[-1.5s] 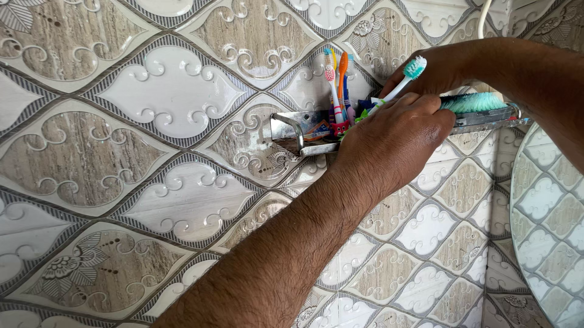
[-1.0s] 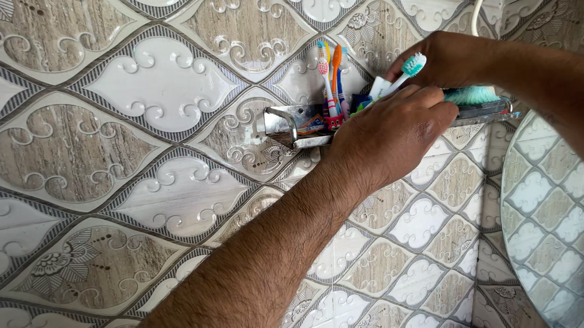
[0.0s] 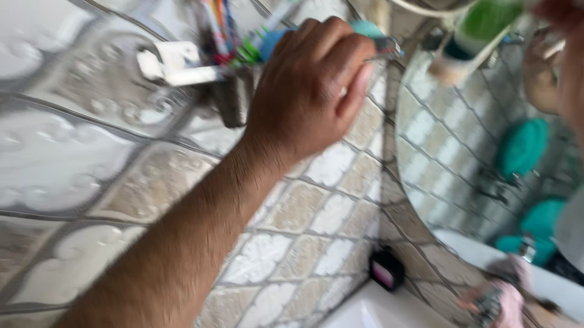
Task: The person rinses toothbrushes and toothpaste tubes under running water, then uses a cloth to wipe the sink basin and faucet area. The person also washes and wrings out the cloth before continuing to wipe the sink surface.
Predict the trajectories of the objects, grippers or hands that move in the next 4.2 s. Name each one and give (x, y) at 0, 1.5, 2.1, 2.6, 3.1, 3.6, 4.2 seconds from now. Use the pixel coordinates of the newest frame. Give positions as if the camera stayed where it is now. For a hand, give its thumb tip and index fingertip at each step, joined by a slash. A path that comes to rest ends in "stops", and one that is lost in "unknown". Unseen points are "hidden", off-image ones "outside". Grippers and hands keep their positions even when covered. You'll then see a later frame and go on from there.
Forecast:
white and green tube: (484, 23) (414, 310) (389, 319) stops
white and beige tube: (454, 62) outside (419, 326) outside (431, 326) (423, 319) outside
left hand: (367, 69)/(368, 53) (425, 315)/(425, 322) outside outside outside (418, 307)/(433, 322) (422, 303)/(431, 325)
right hand: (545, 3)/outside outside outside outside outside outside outside

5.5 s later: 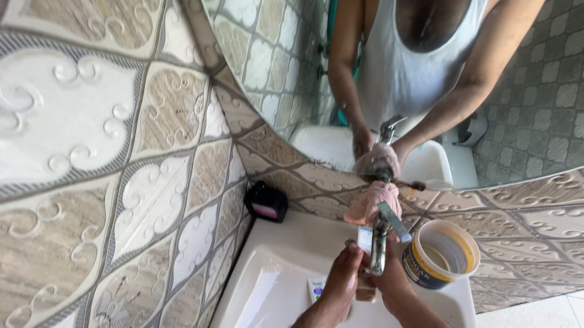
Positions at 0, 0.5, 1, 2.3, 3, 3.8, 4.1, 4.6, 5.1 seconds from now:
white and green tube: (316, 290) (316, 290) (316, 290) (369, 245) (366, 264) (362, 290) (363, 267) (334, 261) (330, 215)
white and beige tube: (365, 260) (329, 244) (301, 201) stops
left hand: (356, 248)/(366, 256) (333, 266)/(324, 244) (312, 217)/(293, 211) (361, 258)/(366, 256) (364, 244)/(364, 241) (351, 241)/(362, 241) (357, 235)/(352, 237) (341, 264)/(338, 257) (323, 222)/(321, 214)
right hand: (360, 251)/(371, 240) (336, 266)/(339, 241) (361, 298)/(366, 283) (379, 255)/(362, 260) (369, 263)/(366, 254) (361, 265)/(356, 279) (372, 268)/(361, 286) (359, 287)/(366, 279) (357, 289)/(362, 282)

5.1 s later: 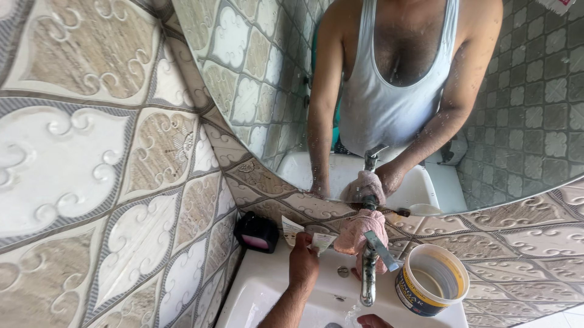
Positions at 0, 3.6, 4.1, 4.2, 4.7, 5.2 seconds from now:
white and green tube: (320, 243) hidden (300, 249) stops

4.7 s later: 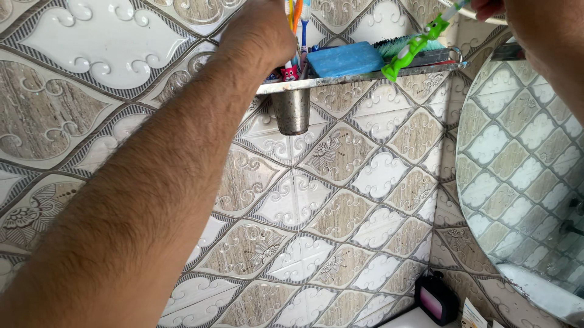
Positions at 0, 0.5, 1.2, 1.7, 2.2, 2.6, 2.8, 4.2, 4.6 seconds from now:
green children's toothbrush: (420, 43) (422, 39) (515, 241) outside outside outside outside outside outside
pink children's toothbrush: (289, 66) (286, 45) (436, 220) outside outside outside outside outside outside
left hand: (291, 37)/(278, 18) (302, 23)/(292, 26) (425, 155)/(416, 152) outside outside outside outside outside outside
right hand: outside (478, 4)/outside (540, 190)/(542, 174) outside outside outside outside outside outside

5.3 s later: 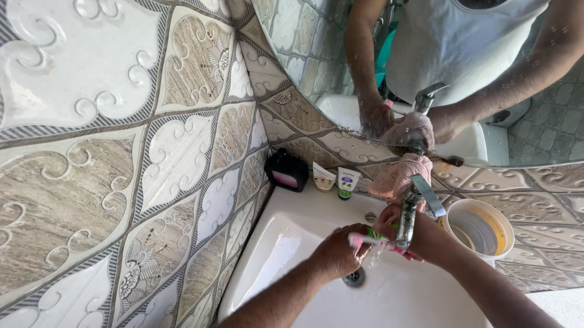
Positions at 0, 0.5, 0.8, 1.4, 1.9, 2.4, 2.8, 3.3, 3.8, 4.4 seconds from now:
green children's toothbrush: (374, 236) (392, 226) (397, 241) (388, 258) (386, 257) (383, 256) (364, 218) (369, 239) (368, 237) (338, 253)
pink children's toothbrush: (388, 246) (386, 245) (415, 265) (405, 301) (377, 305) (373, 288) (383, 259) (395, 273) (398, 268) (373, 238)
left hand: (372, 249)/(376, 239) (385, 249)/(384, 236) (396, 254)/(396, 233) (380, 215)/(386, 216) (399, 227)/(404, 231) (396, 240)/(401, 248) (367, 202)/(373, 204) (381, 220)/(383, 221) (379, 212)/(383, 220) (360, 237)/(355, 251)
right hand: (379, 228)/(384, 229) (384, 229)/(386, 227) (413, 241)/(405, 252) (407, 284)/(396, 276) (372, 289)/(371, 275) (376, 269)/(378, 283) (381, 240)/(377, 250) (389, 237)/(384, 259) (395, 248)/(388, 260) (378, 240)/(383, 236)

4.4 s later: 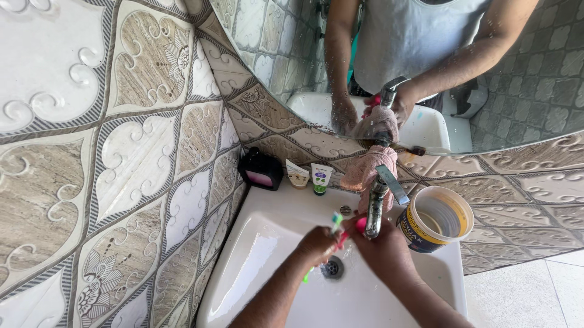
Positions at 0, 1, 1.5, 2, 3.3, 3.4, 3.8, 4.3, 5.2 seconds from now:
green children's toothbrush: (321, 248) (356, 288) (329, 253) (322, 207) (303, 182) (302, 182) (304, 182) (297, 182) (297, 182)
pink children's toothbrush: (352, 230) (346, 236) (344, 238) (340, 213) (312, 185) (312, 185) (312, 185) (306, 183) (306, 183)
pink cloth: (369, 169) (369, 169) (369, 169) (369, 169) (369, 169) (369, 169) (369, 169) (369, 169) (468, 176)
left hand: (341, 230)/(338, 244) (348, 240)/(360, 248) (333, 243)/(338, 230) (319, 219)/(329, 208) (302, 192)/(301, 184) (302, 192)/(301, 184) (303, 195)/(302, 183) (328, 224)/(327, 219) (399, 170)/(404, 166)
right hand: (355, 231)/(361, 226) (355, 256)/(350, 246) (345, 258)/(348, 256) (340, 224)/(342, 214) (311, 196)/(316, 192) (312, 196)/(316, 192) (315, 196)/(319, 191) (347, 239)/(346, 235) (469, 196)/(465, 183)

